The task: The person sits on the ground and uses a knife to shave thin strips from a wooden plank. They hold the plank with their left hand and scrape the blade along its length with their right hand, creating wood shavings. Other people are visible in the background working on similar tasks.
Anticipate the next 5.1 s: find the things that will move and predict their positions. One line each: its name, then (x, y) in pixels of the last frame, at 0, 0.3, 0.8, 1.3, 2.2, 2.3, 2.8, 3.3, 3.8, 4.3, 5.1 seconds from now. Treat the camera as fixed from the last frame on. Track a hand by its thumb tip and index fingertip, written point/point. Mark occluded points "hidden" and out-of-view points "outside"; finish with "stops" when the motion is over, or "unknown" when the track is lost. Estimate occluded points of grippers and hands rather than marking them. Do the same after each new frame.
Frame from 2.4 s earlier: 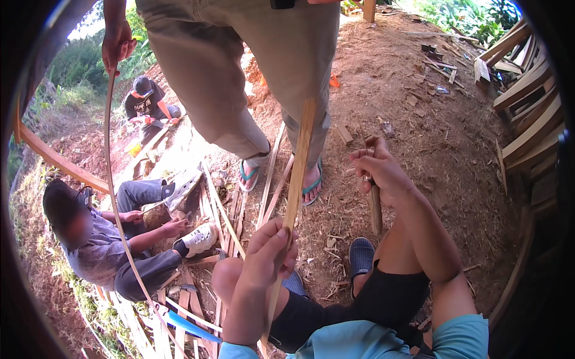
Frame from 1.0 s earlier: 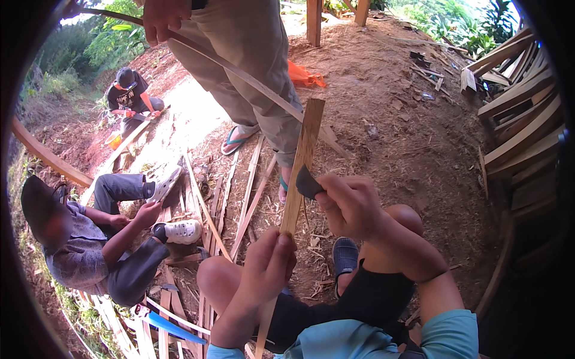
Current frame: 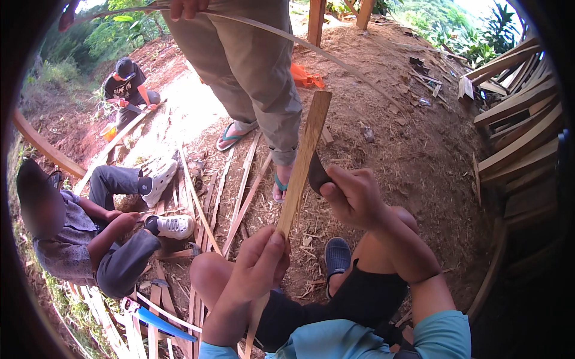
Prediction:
thin flat wooden strip: (285, 223) (287, 225) (286, 225) (285, 210) (249, 204) (252, 202) (252, 197) (258, 197) (258, 200) (268, 208) (247, 208)
curved knife with wooden handle: (320, 180) (320, 184) (319, 186) (315, 177) (314, 174) (298, 194) (272, 205) (278, 205) (277, 209) (292, 167) (271, 196)
left hand: (278, 235)/(287, 252) (281, 240)/(287, 256) (283, 237)/(288, 253) (282, 223)/(295, 224) (244, 208)/(256, 216) (250, 209)/(258, 214) (250, 211)/(256, 203) (256, 215)/(265, 215) (257, 214)/(265, 220) (263, 217)/(272, 223) (248, 219)/(258, 221)
right hand: (318, 190)/(320, 175) (315, 197)/(318, 180) (316, 200)/(328, 196) (300, 195)/(305, 197) (310, 182)/(297, 175) (289, 202)/(287, 188) (276, 215)/(272, 201) (284, 214)/(280, 204) (287, 217)/(284, 205) (293, 184)/(293, 173) (277, 207)/(272, 194)

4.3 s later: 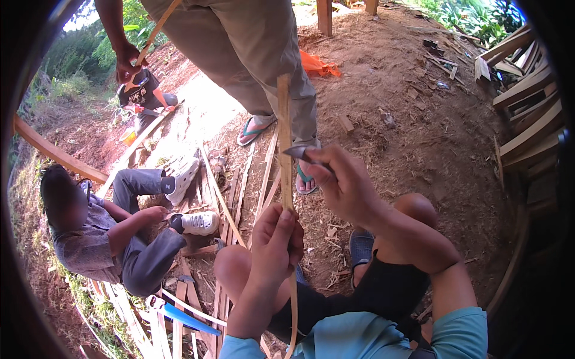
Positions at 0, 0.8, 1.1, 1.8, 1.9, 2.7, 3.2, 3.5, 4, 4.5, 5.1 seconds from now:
thin flat wooden strip: (287, 199) (266, 201) (264, 200) (256, 199) (260, 196) (262, 196) (270, 203) (261, 201) (268, 203) (262, 210) (258, 199)
curved knife with wooden handle: (310, 157) (290, 187) (289, 178) (278, 204) (283, 199) (286, 202) (293, 184) (281, 203) (288, 180) (288, 193) (279, 208)
left hand: (283, 209)/(292, 215) (268, 211)/(278, 213) (267, 210)/(277, 215) (256, 214)/(268, 210) (260, 213)/(272, 214) (261, 209)/(272, 209) (270, 210)/(278, 217) (261, 213)/(271, 216) (266, 212)/(276, 219) (257, 220)/(270, 224) (257, 217)/(270, 214)
right hand: (312, 175)/(311, 163) (296, 198)/(291, 185) (294, 181)/(293, 169) (289, 215)/(281, 203) (292, 211)/(285, 199) (294, 212)/(287, 200) (298, 195)/(295, 184) (289, 212)/(284, 202) (291, 190)/(291, 177) (297, 200)/(296, 183) (289, 216)/(284, 205)

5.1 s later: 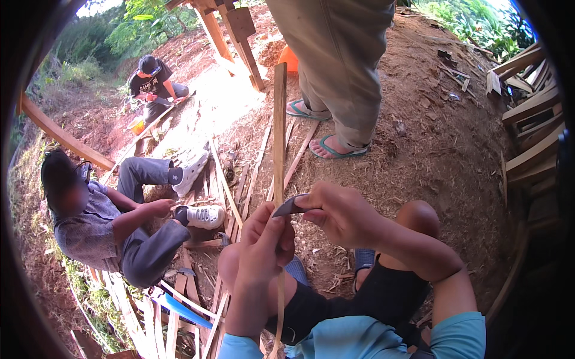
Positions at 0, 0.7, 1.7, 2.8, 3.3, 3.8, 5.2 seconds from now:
thin flat wooden strip: (279, 196) (304, 212) (286, 199) (298, 208) (284, 201) (290, 203) (293, 206)
curved knife with wooden handle: (299, 206) (363, 156) (314, 205) (372, 162) (311, 210) (316, 207) (319, 208)
left hand: (276, 214)/(289, 212) (298, 219)/(305, 229) (278, 211)/(296, 221) (293, 221)/(305, 234) (278, 212)/(290, 225) (281, 215)/(296, 228) (287, 217)/(300, 229)
right hand: (308, 215)/(305, 203) (361, 142)/(363, 135) (319, 215)/(315, 201) (355, 165)/(359, 152) (314, 220)/(309, 206) (317, 216)/(314, 202) (319, 217)/(317, 202)

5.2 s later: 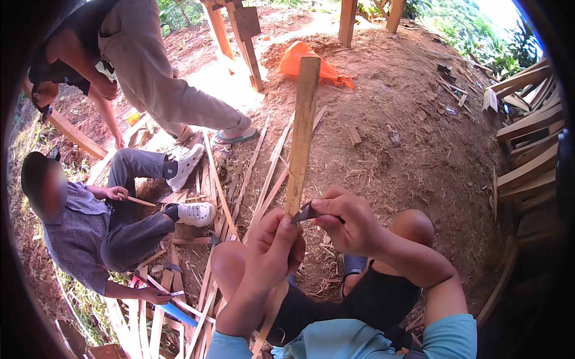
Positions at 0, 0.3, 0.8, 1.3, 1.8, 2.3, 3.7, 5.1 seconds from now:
thin flat wooden strip: (292, 206) (299, 208) (289, 203) (285, 204) (291, 205) (311, 219) (256, 166) (269, 184)
curved knife with wooden handle: (317, 210) (329, 189) (321, 206) (308, 219) (318, 211) (375, 160) (290, 155) (285, 193)
left hand: (286, 217)/(298, 230) (292, 219)/(303, 234) (282, 215)/(296, 227) (276, 214)/(292, 226) (282, 215)/(296, 229) (301, 228)/(310, 242) (253, 170)/(266, 178) (262, 188)/(272, 196)
right hand: (316, 219)/(316, 205) (322, 203)/(328, 188) (325, 212)/(328, 194) (312, 228)/(308, 213) (313, 220)/(313, 206) (367, 159)/(372, 143) (294, 164)/(285, 143) (293, 205)/(284, 191)

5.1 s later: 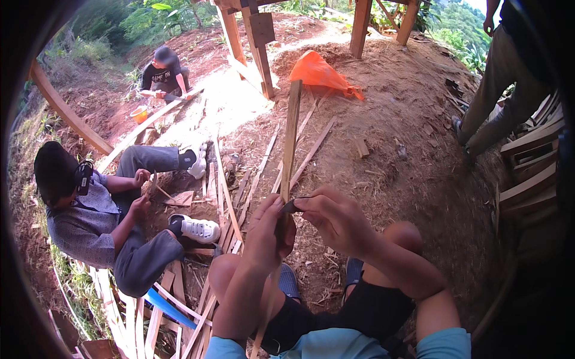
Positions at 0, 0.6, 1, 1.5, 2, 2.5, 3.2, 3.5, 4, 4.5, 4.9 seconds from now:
thin flat wooden strip: (285, 196) (296, 200) (302, 203) (284, 204) (280, 207) (289, 215) (294, 225) (290, 218) (272, 208) (275, 213) (284, 216)
curved knife with wooden handle: (300, 205) (315, 203) (324, 191) (309, 211) (301, 217) (313, 203) (356, 196) (338, 195) (296, 209) (290, 221) (305, 199)
left hand: (278, 199)/(287, 208) (290, 212)/(299, 225) (303, 220)/(311, 234) (277, 213)/(290, 225) (275, 216)/(285, 229) (281, 227)/(293, 236) (291, 235)/(298, 248) (289, 227)/(294, 234) (266, 214)/(280, 215) (270, 224)/(279, 228) (282, 231)/(289, 244)
right hand: (307, 217)/(300, 203) (317, 213)/(316, 201) (333, 189)/(338, 174) (309, 217)/(306, 206) (307, 224)/(304, 213) (310, 213)/(313, 199) (355, 171)/(355, 157) (311, 194)/(312, 178) (296, 218)/(292, 200) (297, 226)/(291, 215) (313, 198)/(316, 183)

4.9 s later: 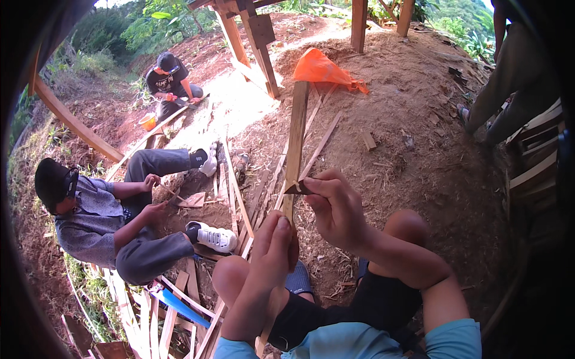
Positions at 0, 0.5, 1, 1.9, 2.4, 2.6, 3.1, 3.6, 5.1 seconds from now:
thin flat wooden strip: (288, 206) (281, 209) (285, 205) (304, 198) (291, 193) (288, 194) (303, 203) (294, 207) (284, 200)
curved knife with wooden handle: (307, 188) (302, 215) (300, 205) (349, 186) (312, 197) (308, 204) (322, 170) (356, 157) (321, 197)
left hand: (287, 221)/(294, 233) (274, 219)/(281, 233) (278, 215)/(288, 228) (300, 206)/(309, 219) (287, 203)/(297, 204) (283, 202)/(294, 210) (294, 210)/(304, 223) (291, 216)/(299, 234) (278, 208)/(290, 220)
right hand: (314, 187)/(316, 172) (302, 221)/(299, 210) (307, 211)/(302, 200) (321, 184)/(327, 161) (314, 205)/(312, 187) (313, 208)/(310, 195) (319, 186)/(321, 172) (348, 159)/(352, 148) (312, 208)/(310, 186)

